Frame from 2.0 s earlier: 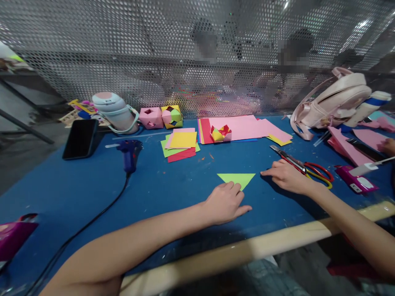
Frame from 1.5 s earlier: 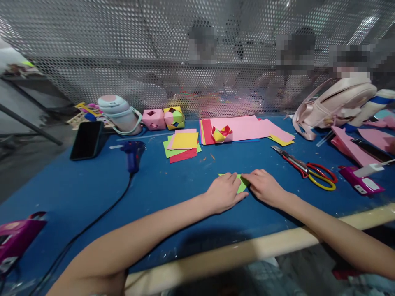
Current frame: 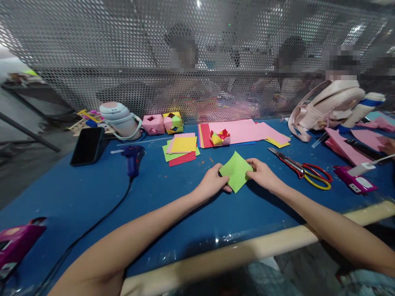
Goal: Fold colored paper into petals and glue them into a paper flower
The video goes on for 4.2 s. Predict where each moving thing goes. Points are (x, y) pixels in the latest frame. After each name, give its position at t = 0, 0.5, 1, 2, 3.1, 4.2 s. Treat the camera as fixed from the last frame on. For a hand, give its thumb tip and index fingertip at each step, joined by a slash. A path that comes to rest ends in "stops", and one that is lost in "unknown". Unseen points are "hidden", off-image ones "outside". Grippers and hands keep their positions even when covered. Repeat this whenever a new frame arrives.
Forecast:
green origami paper square: (236, 172) (237, 175) (238, 181) (236, 186) stops
left hand: (229, 179)/(227, 174) (227, 172)/(226, 166) (221, 177)/(228, 171) (220, 177)/(224, 181) (220, 178)/(223, 181) (238, 200)/(239, 202)
right hand: (248, 174)/(243, 164) (248, 173)/(243, 165) (249, 176)/(248, 177) (244, 188)/(242, 185) (245, 189)/(245, 190) (246, 193)/(244, 192)

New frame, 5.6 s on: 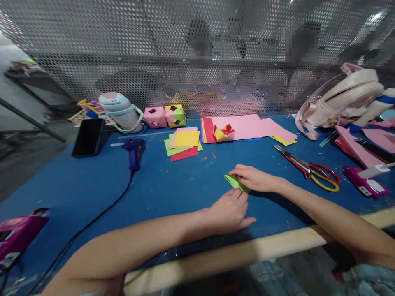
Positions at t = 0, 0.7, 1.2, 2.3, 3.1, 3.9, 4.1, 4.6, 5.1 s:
green origami paper square: (236, 183) (236, 182) (243, 182) (241, 184) (242, 168) (237, 173) (237, 176) (236, 179) (236, 181)
left hand: (255, 223)/(243, 208) (255, 220)/(242, 207) (256, 218)/(242, 208) (245, 199)/(229, 189) (230, 171)/(229, 175) (225, 171)/(227, 170) (222, 173)/(227, 173) (222, 174)/(233, 172) (221, 173)/(226, 175)
right hand: (240, 178)/(227, 178) (242, 179)/(227, 179) (271, 177)/(258, 177) (258, 187)/(248, 180) (256, 167)/(256, 154) (248, 173)/(242, 157) (247, 174)/(239, 162) (246, 176)/(234, 170) (251, 176)/(244, 174)

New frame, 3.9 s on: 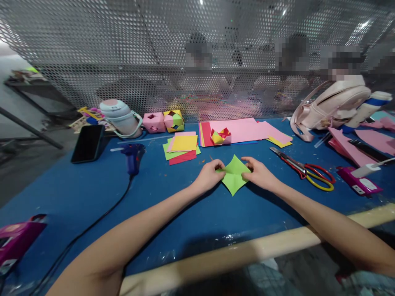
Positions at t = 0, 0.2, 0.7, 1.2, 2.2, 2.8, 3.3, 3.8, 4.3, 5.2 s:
left hand: (223, 173)/(224, 172) (219, 176)/(224, 175) (219, 177)/(231, 174) (219, 176)/(224, 177) (223, 169)/(222, 169) (223, 177)/(232, 170) (223, 178)/(233, 175) (227, 177)/(231, 169) (229, 173)/(230, 167) (226, 169)/(230, 163)
right hand: (245, 175)/(239, 160) (244, 176)/(237, 164) (244, 178)/(232, 172) (248, 178)/(242, 176) (243, 173)/(239, 165) (244, 175)/(233, 165) (244, 177)/(233, 171) (247, 170)/(242, 159) (242, 169)/(240, 160) (241, 167)/(244, 166)

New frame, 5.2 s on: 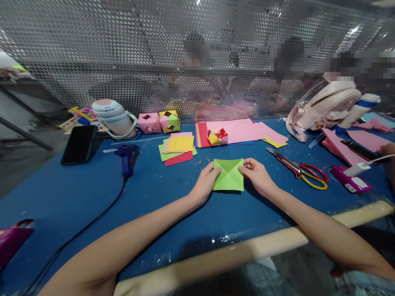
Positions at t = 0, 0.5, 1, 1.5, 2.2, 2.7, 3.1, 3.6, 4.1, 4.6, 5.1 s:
green origami paper square: (228, 175) (230, 179) (232, 181) (232, 183) (231, 184) (232, 185) (231, 186) stops
left hand: (223, 169)/(227, 163) (226, 168)/(228, 169) (229, 172)/(232, 173) (230, 174)/(230, 179) (229, 177)/(230, 180) (229, 178)/(232, 180) (228, 178)/(235, 178) (225, 180)/(234, 180) (230, 175)/(234, 179) (229, 174)/(235, 175) (228, 173)/(235, 174)
right hand: (238, 168)/(241, 166) (238, 168)/(238, 168) (236, 171)/(236, 170) (235, 172)/(232, 173) (233, 177)/(233, 176) (234, 176)/(232, 177) (238, 178)/(229, 180) (239, 179)/(230, 180) (240, 181)/(230, 180) (236, 174)/(233, 172) (236, 174)/(233, 174)

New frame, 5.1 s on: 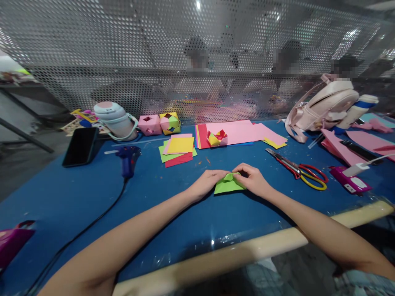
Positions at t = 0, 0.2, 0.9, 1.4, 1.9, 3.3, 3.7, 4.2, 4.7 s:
left hand: (227, 173)/(235, 175) (228, 175)/(234, 175) (229, 173)/(234, 175) (231, 174)/(235, 177) (230, 175)/(234, 178) (229, 177)/(236, 176) (230, 177)/(231, 183) (230, 177)/(233, 180) (228, 177)/(229, 176)
right hand: (236, 174)/(233, 175) (235, 175)/(232, 175) (232, 177)/(232, 172) (235, 174)/(234, 176) (234, 173)/(233, 176) (240, 174)/(238, 177) (236, 177)/(236, 179) stops

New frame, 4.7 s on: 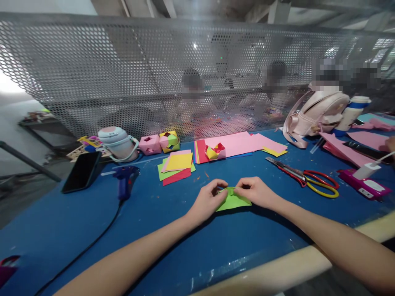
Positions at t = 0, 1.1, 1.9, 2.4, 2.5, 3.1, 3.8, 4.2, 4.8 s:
left hand: (228, 190)/(229, 189) (232, 196)/(235, 198) (227, 195)/(223, 196) (229, 193)/(224, 193) (229, 194)/(224, 193) (230, 196)/(230, 195) stops
right hand: (236, 190)/(236, 195) (235, 195)/(234, 200) (231, 188)/(231, 181) (236, 189)/(235, 192) (237, 192)/(232, 194) (230, 194)/(232, 188) (238, 193)/(235, 196) (233, 190)/(232, 190) (230, 191)/(232, 192)

